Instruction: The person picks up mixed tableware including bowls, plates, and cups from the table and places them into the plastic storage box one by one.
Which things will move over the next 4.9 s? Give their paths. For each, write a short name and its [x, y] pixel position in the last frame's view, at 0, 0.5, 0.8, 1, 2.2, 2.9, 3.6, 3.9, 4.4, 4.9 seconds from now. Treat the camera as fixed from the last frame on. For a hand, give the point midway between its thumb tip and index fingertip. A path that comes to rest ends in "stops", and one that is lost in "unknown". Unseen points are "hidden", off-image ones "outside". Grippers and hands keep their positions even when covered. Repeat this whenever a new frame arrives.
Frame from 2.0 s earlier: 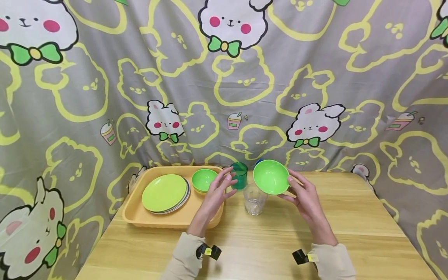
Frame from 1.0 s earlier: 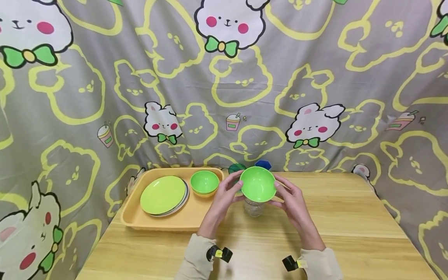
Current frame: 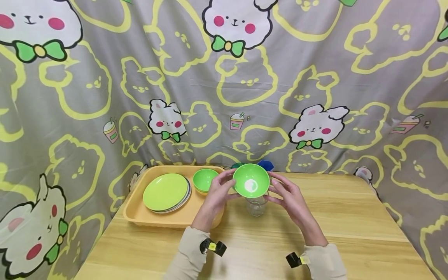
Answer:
green plastic bowl: [251, 180] [227, 173] [216, 173] [211, 173] [207, 177] stops
clear plastic cup: [256, 206] [256, 206] [256, 206] [256, 206] [255, 202] [254, 201] [255, 202] [256, 202] [259, 198] [256, 193]
left hand: [237, 176] [214, 171] [204, 172] [199, 172] [196, 173] [198, 171] [197, 172] [197, 169] [203, 167] [213, 169]
right hand: [272, 177] [275, 183] [275, 187] [274, 189] [263, 199] [260, 198] [260, 198] [261, 198] [263, 194] [262, 190]

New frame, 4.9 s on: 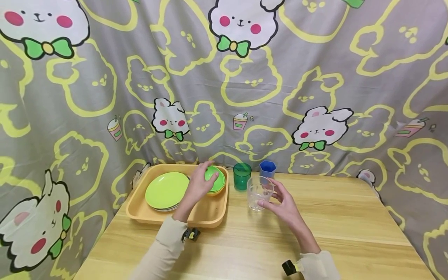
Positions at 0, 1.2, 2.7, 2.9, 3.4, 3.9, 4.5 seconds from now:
clear plastic cup: [260, 193] [255, 183] [246, 190] [244, 189] [232, 187] [213, 191] [206, 200]
left hand: [216, 169] [241, 170] [245, 185] [242, 184] [230, 183] [210, 188] [203, 198]
right hand: [265, 190] [261, 180] [252, 188] [251, 188] [252, 181] [251, 176] [250, 176]

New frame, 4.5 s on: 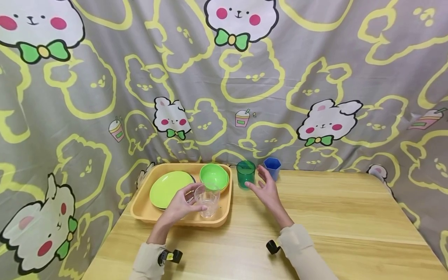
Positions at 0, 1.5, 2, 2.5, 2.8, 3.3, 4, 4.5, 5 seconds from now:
translucent green cup: [246, 174] [240, 175] [242, 175] [247, 175] [247, 173] [245, 172] [243, 176] [240, 179] [236, 184]
left hand: [205, 197] [203, 201] [197, 194] [198, 179] [208, 174] [222, 169] [232, 174] [238, 178] [239, 180]
right hand: [253, 175] [248, 172] [250, 172] [257, 170] [256, 170] [255, 170] [252, 175] [251, 180] [247, 183]

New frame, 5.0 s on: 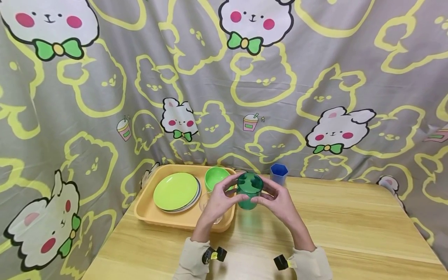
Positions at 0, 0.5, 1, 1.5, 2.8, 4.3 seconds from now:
translucent green cup: [249, 191] [247, 192] [240, 187] [226, 185] [215, 199] [216, 198]
left hand: [247, 185] [245, 188] [235, 183] [218, 182] [208, 197] [208, 196]
right hand: [255, 189] [252, 190] [255, 185] [262, 183] [285, 172] [281, 173]

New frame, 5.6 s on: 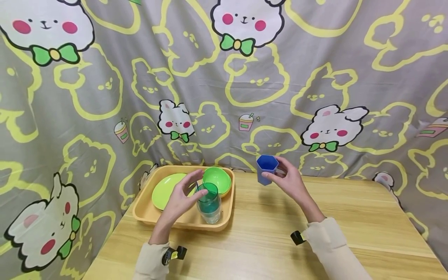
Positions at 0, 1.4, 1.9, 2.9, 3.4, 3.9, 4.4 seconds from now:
blue hexagonal cup: [267, 170] [256, 181] [253, 187] [228, 180] [207, 180] [205, 186] [206, 191]
left hand: [204, 182] [240, 178] [247, 183] [224, 175] [204, 176] [201, 183] [202, 188]
right hand: [269, 166] [259, 178] [255, 184] [252, 185] [263, 189] [274, 195] [281, 199]

